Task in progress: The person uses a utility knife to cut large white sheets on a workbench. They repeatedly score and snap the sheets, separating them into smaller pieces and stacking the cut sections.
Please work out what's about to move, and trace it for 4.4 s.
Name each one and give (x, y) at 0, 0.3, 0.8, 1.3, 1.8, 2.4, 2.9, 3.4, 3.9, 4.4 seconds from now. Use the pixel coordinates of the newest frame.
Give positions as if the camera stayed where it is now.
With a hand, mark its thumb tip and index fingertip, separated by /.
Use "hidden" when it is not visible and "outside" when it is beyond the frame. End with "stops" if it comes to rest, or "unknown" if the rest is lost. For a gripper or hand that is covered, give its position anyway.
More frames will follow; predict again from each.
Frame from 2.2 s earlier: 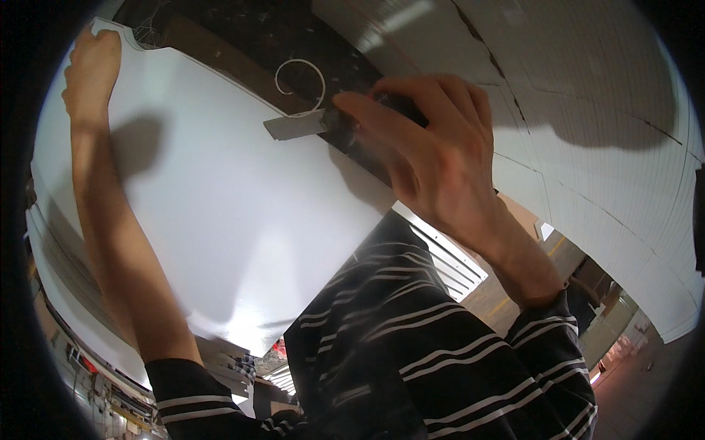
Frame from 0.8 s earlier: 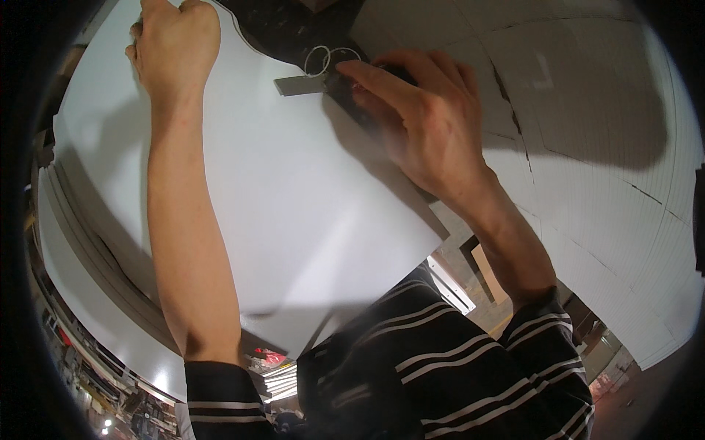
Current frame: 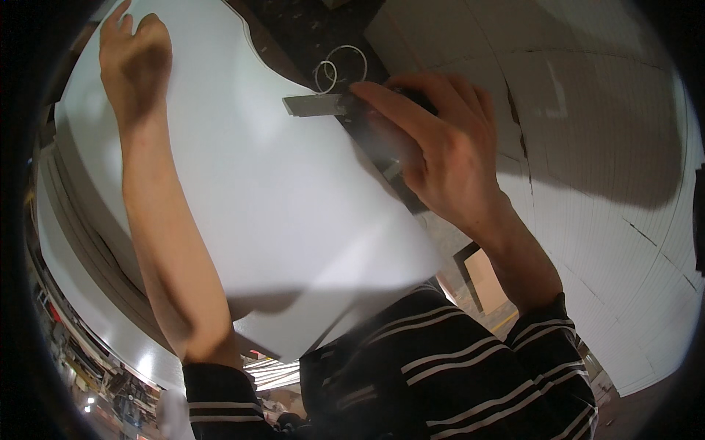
red and black utility knife: (363, 103) (357, 93) (337, 78) (312, 57) (294, 40) (286, 16) outside outside outside outside
large white panel with curved notch: (242, 170) (240, 164) (232, 159) (226, 157) (227, 160) (230, 158) (230, 157) (216, 143) (206, 139) (195, 136)
left hand: (147, 16)/(129, 0) (146, 21)/(128, 9) (144, 19)/(136, 7) (146, 14)/(141, 0) (155, 11)/outside (163, 7)/outside (157, 24)/outside (166, 11)/outside (169, 22)/outside (171, 27)/outside
right hand: (396, 116)/(365, 93) (370, 106)/(351, 82) (355, 89)/(331, 68) (323, 77)/(306, 46) (311, 55)/(294, 33) (296, 26)/(292, 1) (293, 6)/outside outside (297, 8)/outside outside

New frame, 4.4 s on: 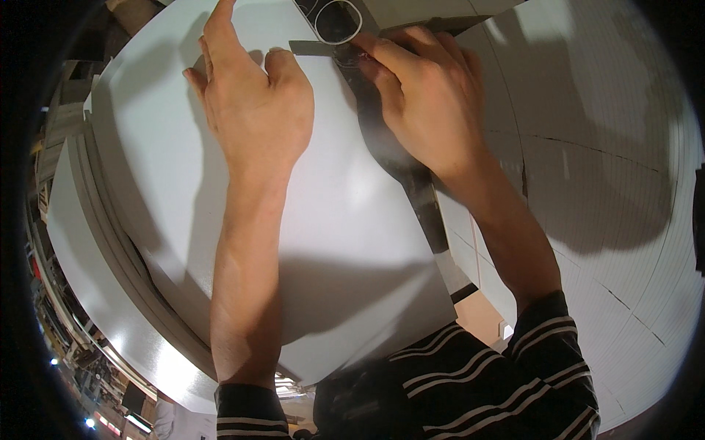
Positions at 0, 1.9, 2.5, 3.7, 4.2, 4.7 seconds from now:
red and black utility knife: (361, 52) outside outside outside outside (369, 35)
large white panel with curved notch: (278, 181) (244, 168) (235, 185) stops
left hand: (267, 53)/outside (321, 94)/(277, 42) (296, 146)/(263, 81) (229, 94)/(200, 72) (231, 95)/(200, 67) (219, 100)/(195, 75)
right hand: (376, 66)/(362, 43) outside (204, 1)/outside outside outside (342, 35)/(355, 42)

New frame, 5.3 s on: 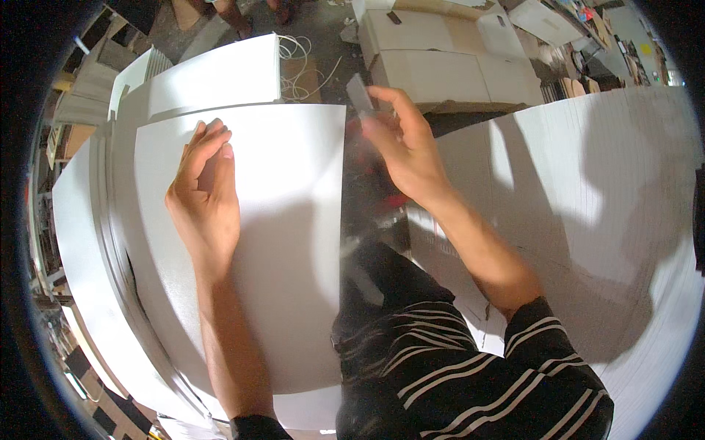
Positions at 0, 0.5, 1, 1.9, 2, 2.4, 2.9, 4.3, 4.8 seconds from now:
red and black utility knife: (374, 137) (366, 123) (380, 122) (393, 129) (378, 113) (362, 216) (372, 301) (362, 323) (368, 386)
left hand: (225, 149)/(228, 133) (225, 149)/(227, 136) (231, 144)/(232, 126) (224, 137)/(225, 116) (222, 139)/(221, 118) (225, 130)/(223, 114) (233, 97)/(229, 75) (225, 79)/(228, 69) (239, 77)/(241, 63)
right hand: (362, 119)/(366, 94) (359, 124)/(342, 90) (372, 121)/(343, 98) (380, 134)/(376, 99) (364, 118)/(356, 84) (356, 222)/(333, 204) (359, 310)/(345, 300) (348, 330)/(316, 331) (346, 399)/(325, 394)

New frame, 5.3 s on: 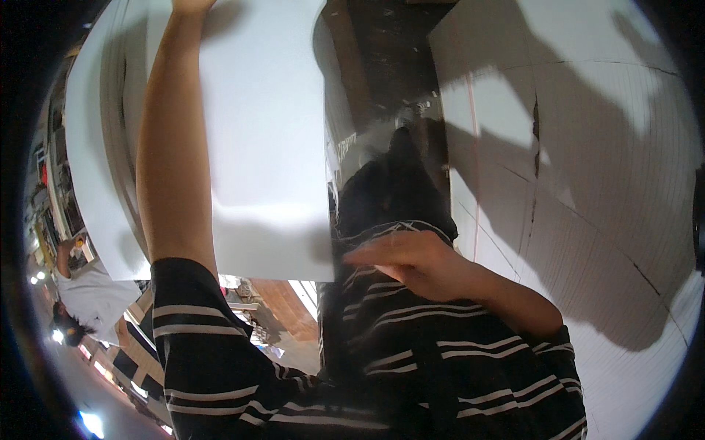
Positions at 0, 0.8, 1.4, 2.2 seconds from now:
red and black utility knife: (391, 255) (335, 7) (359, 166) (322, 94)
large white panel with curved notch: (242, 71) (237, 63) (245, 66) (219, 28)
left hand: outside (161, 6)/(141, 9) outside (262, 158)/(240, 92)
right hand: (379, 270)/(348, 256) (324, 19)/outside (351, 192)/(293, 180) (290, 108)/(304, 111)

